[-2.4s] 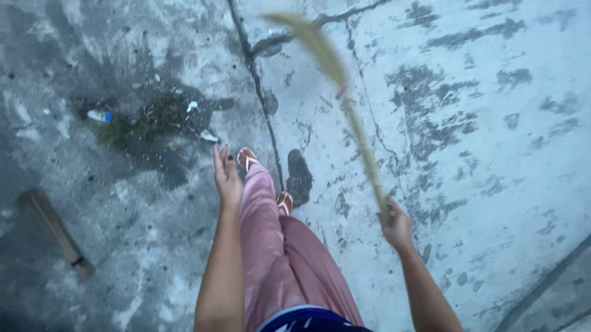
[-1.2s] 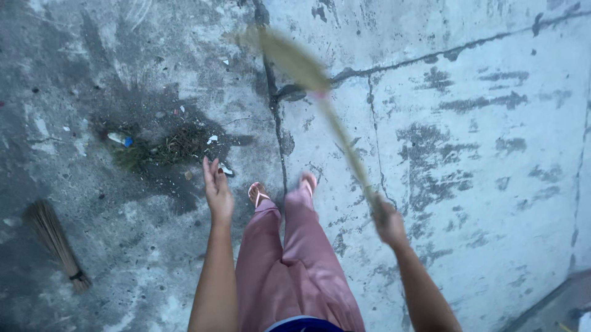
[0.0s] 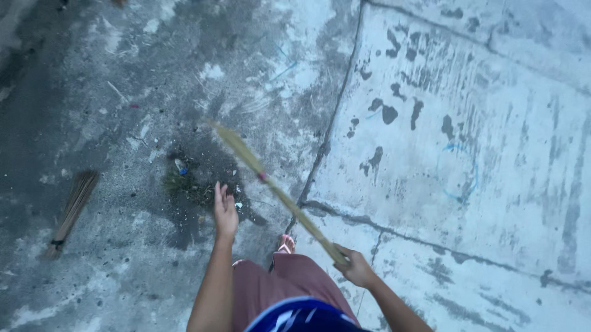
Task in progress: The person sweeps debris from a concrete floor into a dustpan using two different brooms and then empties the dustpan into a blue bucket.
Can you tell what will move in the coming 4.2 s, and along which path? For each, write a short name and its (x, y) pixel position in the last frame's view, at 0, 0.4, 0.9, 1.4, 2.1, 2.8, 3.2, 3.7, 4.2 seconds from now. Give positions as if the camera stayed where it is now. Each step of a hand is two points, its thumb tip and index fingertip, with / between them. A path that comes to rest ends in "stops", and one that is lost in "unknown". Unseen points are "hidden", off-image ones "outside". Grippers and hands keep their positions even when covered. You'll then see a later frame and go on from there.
soft yellow grass broom with pink band: (268, 183) (363, 177) (384, 140) (235, 118) (357, 5) (208, 40) outside outside outside
left hand: (229, 196)/(217, 183) (231, 183)/(219, 170) (232, 140)/(220, 132) (223, 113)/(211, 105) (227, 55)/(214, 53) (224, 38)/(210, 36) outside outside outside
right hand: (334, 263)/(333, 242) (386, 255)/(391, 241) (372, 162)/(372, 167) (284, 144)/(282, 139) (366, 44)/(376, 46) (287, 41)/(282, 44) outside outside outside

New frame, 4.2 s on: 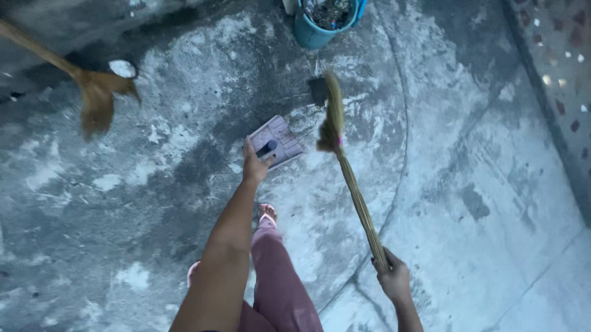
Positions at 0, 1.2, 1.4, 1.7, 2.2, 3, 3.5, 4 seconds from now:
soft yellow grass broom with pink band: (344, 161) (146, 213) (89, 301) (102, 284) (227, 237) (33, 292) (1, 294) outside
lilac dustpan with long black handle: (276, 143) (129, 282) outside outside outside outside outside outside
left hand: (274, 158)/(249, 138) outside outside outside outside outside outside outside
right hand: (377, 260)/(382, 248) (191, 243)/(191, 236) (174, 295)/(170, 290) (226, 294)/(207, 285) (232, 268)/(233, 255) (170, 292)/(155, 285) (71, 300)/(70, 291) (10, 318)/outside

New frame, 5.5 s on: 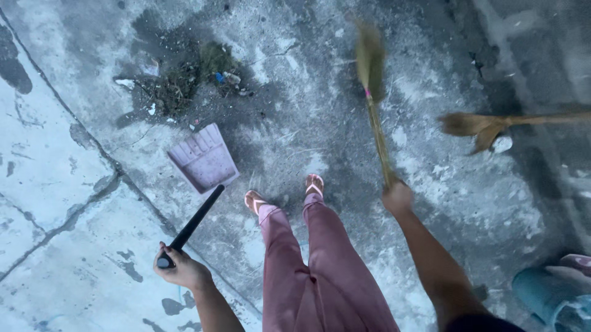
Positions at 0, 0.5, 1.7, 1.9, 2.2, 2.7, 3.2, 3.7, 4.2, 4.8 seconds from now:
soft yellow grass broom with pink band: (370, 101) (195, 119) (191, 124) (240, 104) (379, 94) (377, 49) (294, 70) (461, 76) (269, 45) outside
lilac dustpan with long black handle: (204, 160) (178, 171) (188, 168) (189, 163) (187, 162) (186, 162) (181, 162) stops
left hand: (167, 250)/(162, 251) (115, 278)/(109, 276) (117, 243)/(107, 241) (123, 233)/(112, 235) (126, 222)/(122, 227) (140, 216)/(120, 220) (211, 133)/(194, 128) (222, 125)/(210, 119) (217, 135)/(207, 130) (217, 62)/(209, 53)
right hand: (383, 185)/(386, 177) (247, 179)/(245, 168) (242, 203)/(242, 195) (301, 216)/(306, 196) (384, 204)/(393, 193) (366, 114)/(371, 110) (375, 165)/(371, 143) (416, 130)/(421, 128) (326, 104)/(322, 96) (426, 58)/(431, 54)

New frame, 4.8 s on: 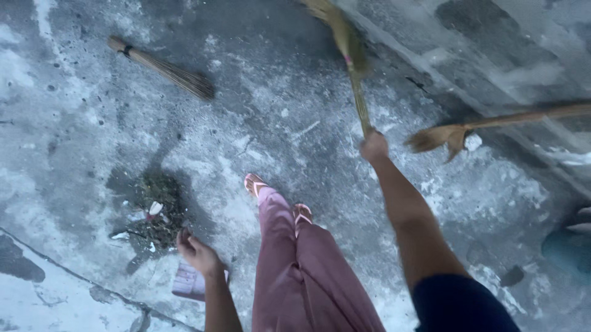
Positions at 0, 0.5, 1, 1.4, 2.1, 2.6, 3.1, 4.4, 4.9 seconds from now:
soft yellow grass broom with pink band: (351, 66) (264, 90) outside (147, 1) (168, 19) (171, 87) (192, 106) (99, 187) (82, 127)
brown stick broom with black tie: (163, 68) (163, 68) (163, 68) (163, 68) (155, 72) (86, 144) (60, 218) (43, 243) (125, 211)
left hand: (191, 238)/(182, 232) (164, 211)/(154, 205) (179, 128)/(170, 127) (192, 88)/(176, 89) (170, 89)/(168, 89) (126, 165)/(128, 163) (113, 237)/(116, 234) (96, 277)/(89, 274) (135, 278)/(135, 271)
right hand: (365, 141)/(368, 134) (358, 149)/(351, 135) (309, 56)/(304, 35) (231, 70)/(226, 52) (238, 67)/(231, 48) (253, 130)/(247, 119) (325, 123)/(311, 110) (197, 178)/(191, 170) (110, 108)/(137, 120)

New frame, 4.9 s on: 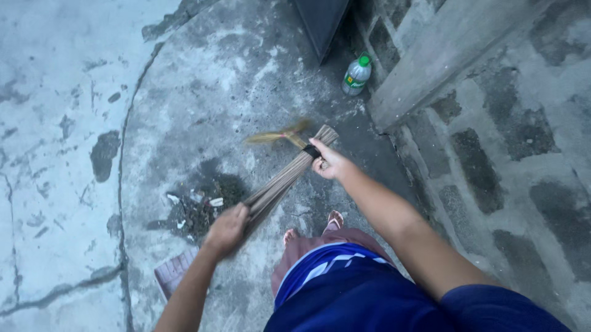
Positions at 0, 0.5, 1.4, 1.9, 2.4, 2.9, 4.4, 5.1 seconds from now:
soft yellow grass broom with pink band: (292, 136) (309, 145) (330, 97) (293, 130) (295, 118) (295, 133) (206, 152) (291, 107)
brown stick broom with black tie: (280, 183) (261, 161) (239, 170) (259, 172) (260, 157) (263, 149) (196, 171) (189, 164)
left hand: (243, 217)/(244, 214) (243, 182)/(227, 180) (260, 192)/(259, 192) (286, 208)/(286, 210) (283, 191)/(282, 193) (286, 187)/(285, 189) (231, 196)/(230, 198) (222, 194)/(221, 195)
right hand: (311, 140)/(313, 152) (304, 148)/(303, 155) (378, 163)/(381, 145) (311, 161)/(311, 157) (384, 149)/(374, 140) (325, 166)/(324, 158) (271, 155)/(260, 150) (306, 138)/(309, 134)

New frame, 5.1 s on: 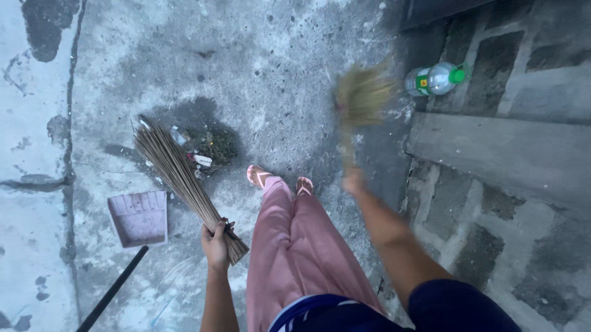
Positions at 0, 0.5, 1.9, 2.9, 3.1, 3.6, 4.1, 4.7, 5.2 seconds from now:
soft yellow grass broom with pink band: (345, 115) (244, 130) (176, 18) (138, 141) (93, 128) (263, 162) (307, 111) (326, 130) (453, 169)
brown stick broom with black tie: (190, 189) (187, 184) (208, 175) (237, 221) (267, 217) (349, 167) (373, 91) (415, 88) (461, 123)
left hand: (221, 222)/(218, 219) (220, 216)/(217, 212) (255, 168)/(253, 168) (264, 195)/(264, 195) (282, 187)/(282, 189) (344, 118)/(346, 122) (360, 63)/(359, 67) (415, 62)/(412, 68) (492, 105)/(483, 114)
right hand: (344, 171)/(348, 164) (345, 194)/(336, 176) outside (195, 54)/(185, 55) outside outside/(204, 14) (273, 46)/(270, 48) outside (452, 58)/(444, 65)

